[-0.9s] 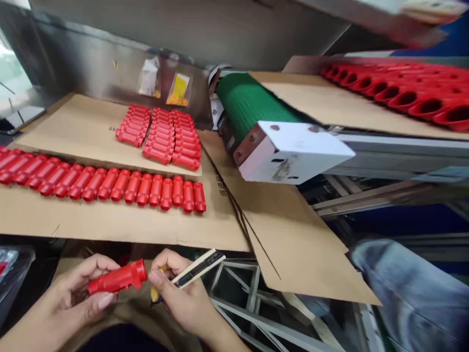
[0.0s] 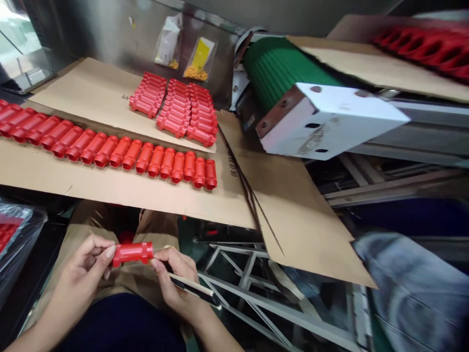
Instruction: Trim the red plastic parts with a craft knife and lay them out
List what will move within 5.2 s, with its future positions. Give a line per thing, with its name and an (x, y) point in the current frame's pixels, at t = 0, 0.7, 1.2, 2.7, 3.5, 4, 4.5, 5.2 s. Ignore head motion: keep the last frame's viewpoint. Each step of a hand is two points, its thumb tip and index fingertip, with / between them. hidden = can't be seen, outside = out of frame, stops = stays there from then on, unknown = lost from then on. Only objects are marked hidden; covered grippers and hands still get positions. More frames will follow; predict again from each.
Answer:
red plastic tube part: (133, 254) (127, 259) (126, 254) (119, 261) (121, 262) (120, 252) (114, 251) (113, 252)
cream craft knife: (191, 286) (184, 283) (160, 260) (174, 329) (172, 317) (182, 326) (172, 320) (170, 316)
left hand: (116, 245)/(113, 253) (126, 251)/(133, 242) (124, 250)/(129, 239) (124, 240)/(137, 234) (128, 242)/(139, 237) (116, 238)/(121, 223) (112, 250)/(105, 241) (111, 250)/(105, 243)
right hand: (155, 259)/(152, 266) (143, 262)/(141, 264) (125, 256)/(132, 274) (121, 312)/(111, 301) (122, 304)/(117, 301) (134, 305)/(129, 297) (143, 279)/(137, 274) (146, 281)/(140, 277)

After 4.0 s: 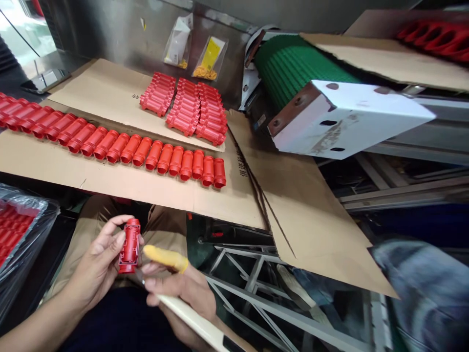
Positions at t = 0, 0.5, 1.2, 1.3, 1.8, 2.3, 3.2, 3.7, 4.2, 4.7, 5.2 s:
red plastic tube part: (130, 245) (125, 244) (125, 245) (124, 245) (126, 242) (127, 243) (128, 247) (128, 248) (135, 258) (124, 249) (119, 248)
cream craft knife: (192, 319) (182, 312) (180, 309) (180, 309) (175, 316) (192, 253) (180, 309) (177, 309) (203, 302) (192, 272) (195, 303)
left hand: (128, 231)/(131, 219) (123, 244)/(116, 234) (123, 243)/(117, 236) (123, 242)/(118, 234) (126, 235)/(120, 226) (129, 247)/(121, 234) (133, 255)/(128, 249) (133, 254)/(129, 249) (131, 252)/(123, 233) (135, 254)/(131, 233) (134, 249)/(127, 239)
right hand: (145, 296)/(140, 288) (153, 272)/(149, 266) (156, 275)/(151, 269) (155, 274)/(150, 269) (153, 270)/(143, 270) (165, 257)/(161, 254) (144, 267)/(140, 259) (147, 266)/(141, 261) (164, 255)/(159, 252) (151, 252)/(153, 260) (153, 271)/(146, 257)

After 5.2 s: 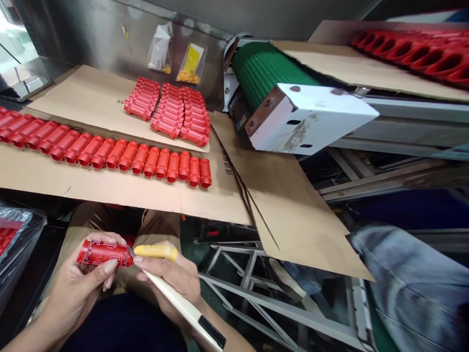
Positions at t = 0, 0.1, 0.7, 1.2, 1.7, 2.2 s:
red plastic tube part: (106, 254) (106, 254) (105, 259) (112, 249) (106, 266) (106, 268)
cream craft knife: (180, 303) (181, 304) (181, 308) (190, 329) (164, 314) (164, 314)
left hand: (120, 254)/(114, 244) (120, 254)/(114, 245) (119, 259)/(111, 248) (122, 249)/(113, 262) (126, 265)/(112, 254) (124, 265)/(115, 256)
right hand: (140, 275)/(131, 261) (140, 276)/(131, 263) (140, 271)/(137, 266) (132, 326)/(124, 315) (141, 276)/(133, 262) (141, 275)/(132, 265)

